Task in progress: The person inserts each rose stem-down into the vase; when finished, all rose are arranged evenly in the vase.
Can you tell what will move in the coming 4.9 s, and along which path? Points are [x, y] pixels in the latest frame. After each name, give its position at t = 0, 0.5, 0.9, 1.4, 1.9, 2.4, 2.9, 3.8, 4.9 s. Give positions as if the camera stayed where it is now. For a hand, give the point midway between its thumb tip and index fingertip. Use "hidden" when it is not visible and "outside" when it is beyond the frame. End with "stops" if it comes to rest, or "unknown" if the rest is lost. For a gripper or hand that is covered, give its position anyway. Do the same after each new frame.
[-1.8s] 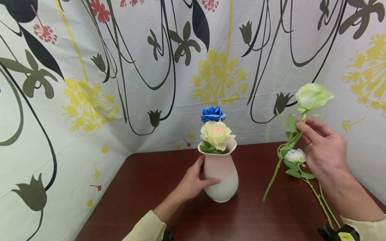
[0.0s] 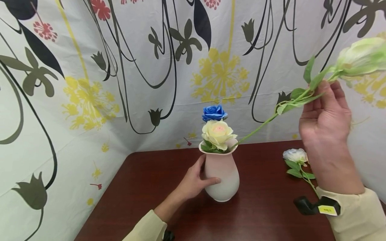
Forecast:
pale green rose: [361, 59] [324, 68] [293, 79] [257, 98] [237, 110] [229, 113] [221, 114] [226, 114] [226, 114]
right hand: [328, 79] [300, 89] [276, 102] [251, 119] [238, 131] [231, 136] [227, 140] [236, 141] [278, 142]

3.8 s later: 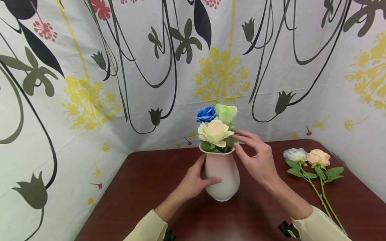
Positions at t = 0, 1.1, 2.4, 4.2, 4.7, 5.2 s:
bluish white rose: [296, 155] [296, 155] [296, 155] [288, 157] hidden hidden
right hand: [236, 140] [279, 141] [311, 161] [307, 179] unknown

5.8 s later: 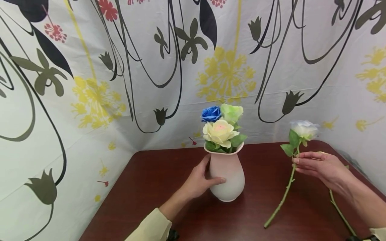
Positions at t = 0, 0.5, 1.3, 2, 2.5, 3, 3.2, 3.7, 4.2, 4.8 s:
bluish white rose: [304, 131] [320, 119] [370, 84] [370, 68] [355, 67] [327, 78] [318, 81] [317, 81] [291, 76] [257, 107]
right hand: [301, 159] [298, 146] [325, 114] [321, 103] [303, 105] [282, 113] [276, 116] [276, 116] [264, 116] [244, 137]

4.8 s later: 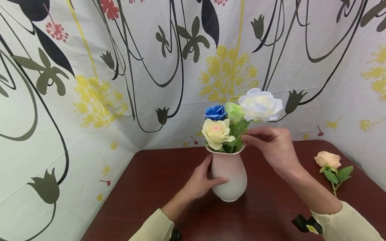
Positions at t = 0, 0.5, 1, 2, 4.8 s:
bluish white rose: [260, 106] [249, 121] [250, 128] stops
peach rose: [327, 160] [327, 160] [327, 160] [327, 160] [316, 160]
right hand: [247, 136] [243, 145] [250, 158] [304, 157] [338, 183]

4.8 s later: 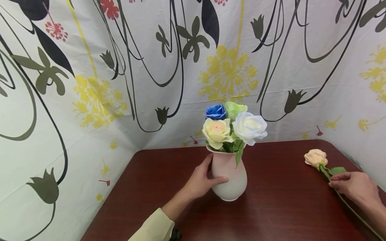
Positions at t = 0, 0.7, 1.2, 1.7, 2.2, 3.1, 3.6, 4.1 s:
peach rose: [316, 159] [303, 145] [306, 137] [309, 128] [314, 116] [363, 101] [371, 90] [368, 87]
right hand: [337, 182] [323, 169] unknown

